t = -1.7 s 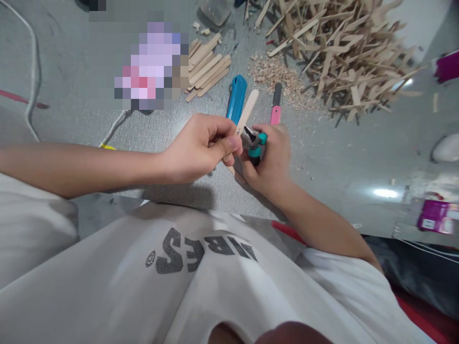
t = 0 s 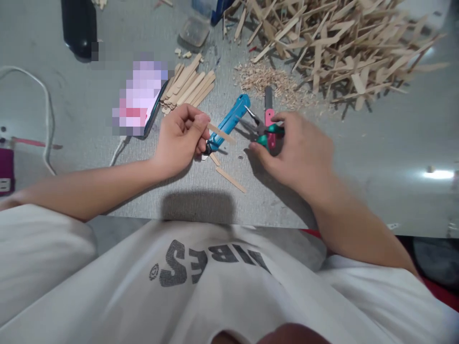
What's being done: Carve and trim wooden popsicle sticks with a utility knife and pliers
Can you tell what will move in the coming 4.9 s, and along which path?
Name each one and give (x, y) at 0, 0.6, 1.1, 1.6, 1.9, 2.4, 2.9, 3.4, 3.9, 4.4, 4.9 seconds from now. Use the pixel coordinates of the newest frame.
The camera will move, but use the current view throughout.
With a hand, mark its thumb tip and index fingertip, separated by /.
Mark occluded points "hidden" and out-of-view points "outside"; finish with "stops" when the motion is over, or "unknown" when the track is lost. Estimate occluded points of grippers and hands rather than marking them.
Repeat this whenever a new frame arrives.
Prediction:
slotted wooden popsicle stick: (217, 132) (218, 140) (221, 139) (224, 142) (226, 145) (227, 143) (228, 143) (227, 144) (230, 142) (240, 154) (234, 171)
narrow wooden popsicle stick: (230, 180) (230, 180) (226, 179) (238, 160) (239, 154) (238, 154) (234, 153) (234, 154) hidden hidden hidden
left hand: (215, 113)/(202, 124) (206, 136)/(210, 137) (209, 140)/(205, 144) (215, 148)/(203, 156) (216, 154)/(206, 161) (216, 152)/(204, 163) (223, 156)/(209, 164) (223, 157)/(209, 161) (227, 156)/(211, 164) (240, 180)/(221, 174) (234, 191)/(221, 185)
right hand: (252, 141)/(268, 121) (253, 142)/(271, 125) (235, 179)/(232, 184) (234, 160)/(234, 159) (228, 152)/(233, 156) (225, 150)/(229, 167) (226, 147)/(229, 166) (226, 147)/(233, 168) (221, 143)/(227, 162) (238, 165)/(227, 168) (234, 175)/(223, 176)

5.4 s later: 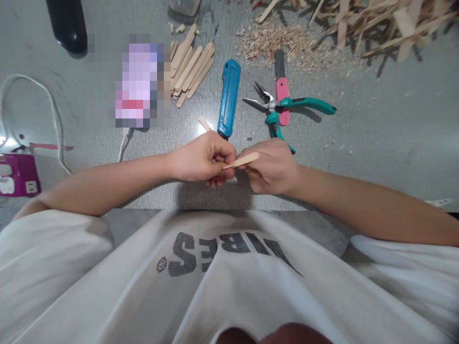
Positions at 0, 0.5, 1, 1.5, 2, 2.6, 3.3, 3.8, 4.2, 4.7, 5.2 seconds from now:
slotted wooden popsicle stick: (239, 161) (251, 150) (254, 168) (252, 159) (250, 151) (242, 130) (240, 128) (244, 144) (245, 127) (246, 123) (244, 137)
narrow wooden popsicle stick: hidden (246, 146) (246, 159) (244, 158) (241, 155) (241, 141) (233, 137) (223, 148) (240, 157) hidden hidden
left hand: (231, 182)/(226, 178) (242, 161)/(232, 169) (239, 172)/(231, 181) (242, 166)/(226, 175) (230, 159)/(232, 171) (253, 147)/(233, 157) (258, 146)/(232, 158) (254, 163)/(235, 166) (239, 142)/(227, 150) (237, 142)/(233, 141) (241, 161)/(238, 136)
right hand: (240, 163)/(234, 171) (247, 158)/(246, 141) (240, 175)/(244, 153) (235, 163)/(241, 153) (238, 150)/(244, 150) (249, 146)/(242, 155) (249, 140)/(255, 155) (241, 150)/(239, 167) (248, 166)/(250, 160) (237, 135)/(235, 137) (236, 151)/(232, 145)

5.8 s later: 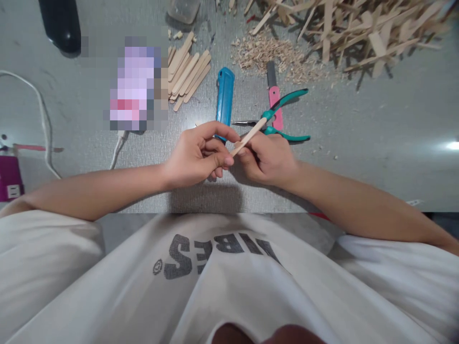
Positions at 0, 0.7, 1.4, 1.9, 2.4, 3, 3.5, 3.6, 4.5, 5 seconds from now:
blue utility knife: (224, 106) (224, 106) (224, 106) (224, 106) (224, 106) (224, 106) (224, 106) (224, 106) (223, 104) (231, 81)
slotted wooden popsicle stick: (246, 140) (244, 140) (232, 122) (244, 167) (231, 177) stops
narrow wooden popsicle stick: hidden hidden (240, 151) (246, 157) (253, 163) stops
notched wooden popsicle stick: (204, 133) (204, 133) (204, 133) (204, 133) (212, 133) (192, 121) (209, 105) (213, 96) (206, 81) (154, 97)
left hand: (236, 162)/(234, 143) (233, 160)/(227, 156) (243, 142)/(222, 145) (225, 170)/(222, 177) (206, 137)/(206, 135) (182, 125)/(173, 126) (211, 111)/(196, 115) (215, 118)/(199, 117) (216, 109)/(202, 120) (181, 95)/(176, 131)
right hand: (236, 152)/(229, 149) (237, 151)/(233, 150) (231, 151)/(235, 144) (243, 167)/(248, 143) (306, 85)/(282, 80) (252, 128)/(234, 123) (253, 122)/(252, 90) (255, 132)/(252, 77) (232, 131)/(215, 128) (245, 72)/(228, 78)

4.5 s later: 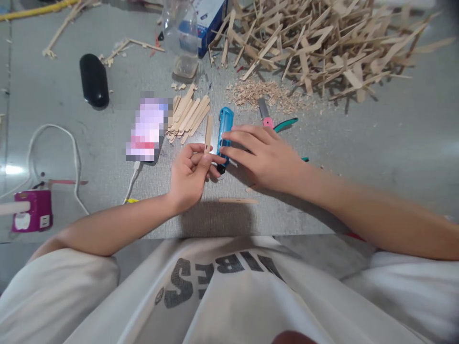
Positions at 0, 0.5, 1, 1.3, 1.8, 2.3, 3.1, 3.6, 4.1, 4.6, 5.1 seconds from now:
blue utility knife: (224, 138) (231, 118) (256, 141) (255, 145) (238, 159) (232, 158) (235, 163) (238, 167) (236, 163) stops
notched wooden popsicle stick: (209, 134) (173, 151) (202, 131) (207, 134) (201, 130) (198, 133) (202, 138) (210, 145) (209, 139) stops
left hand: (219, 147)/(207, 152) (189, 142)/(185, 163) (213, 149)/(216, 158) (206, 148)/(200, 173) (199, 150)/(194, 175) (200, 155)/(194, 180) (198, 159)/(192, 183) (203, 174)/(204, 192) (202, 162)/(195, 183) (196, 159)/(192, 182) (197, 161)/(193, 182)
right hand: (235, 158)/(219, 156) (241, 110)/(228, 115) (239, 158)/(231, 147) (241, 162)/(228, 143) (237, 171)/(222, 159) (233, 170)/(221, 161) (234, 174)/(231, 170) (237, 176)/(239, 175) (237, 172)/(234, 170) (238, 170)/(235, 170) (238, 168)/(238, 170)

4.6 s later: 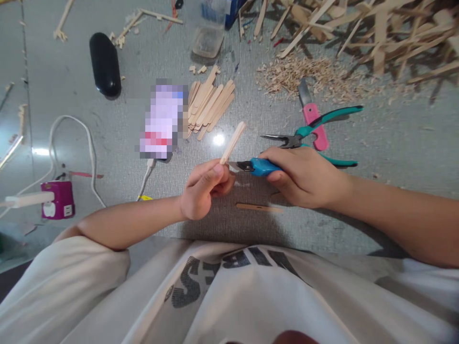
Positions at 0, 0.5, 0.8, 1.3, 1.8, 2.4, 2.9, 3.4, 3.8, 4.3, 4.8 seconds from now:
notched wooden popsicle stick: (233, 143) (233, 143) (234, 147) (239, 143) (232, 140) (232, 139) (225, 138) (247, 134) (229, 133) (232, 130) (235, 130)
left hand: (216, 164)/(209, 188) (217, 166)/(210, 188) (223, 173)/(215, 195) (226, 164)/(212, 187) (224, 165)/(209, 185) (220, 160)/(209, 184) (232, 164)/(225, 186) (234, 151)/(225, 155) (229, 144)/(217, 155) (229, 148)/(223, 154) (231, 144)/(220, 153)
right hand: (266, 178)/(258, 173) (267, 177)/(262, 174) (270, 180)/(267, 177) (269, 179)/(263, 176) (264, 178)/(257, 170) (262, 178)/(258, 169) (263, 175)/(258, 169) (266, 173)/(257, 164) (261, 170)/(254, 161) (264, 170)/(255, 161) (265, 170)/(255, 161)

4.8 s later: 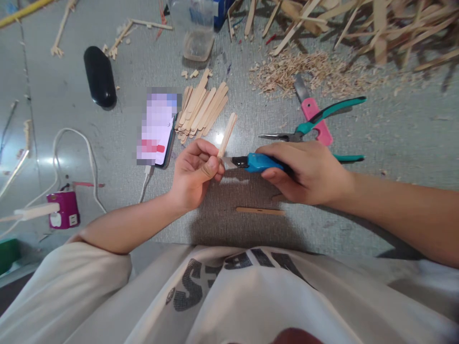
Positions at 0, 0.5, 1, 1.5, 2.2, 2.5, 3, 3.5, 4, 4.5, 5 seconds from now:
left hand: (223, 151)/(215, 159) (225, 151)/(215, 160) (231, 159)/(212, 163) (234, 173)/(212, 170) (233, 159)/(217, 161) (227, 148)/(214, 156) (225, 144)/(208, 157) (225, 149)/(208, 158) stops
right hand: (261, 174)/(253, 164) (261, 174)/(251, 166) (259, 176)/(251, 165) (250, 176)/(243, 159) (249, 171)/(248, 151) (250, 174)/(248, 154) (257, 173)/(247, 154) (259, 175)/(247, 156) stops

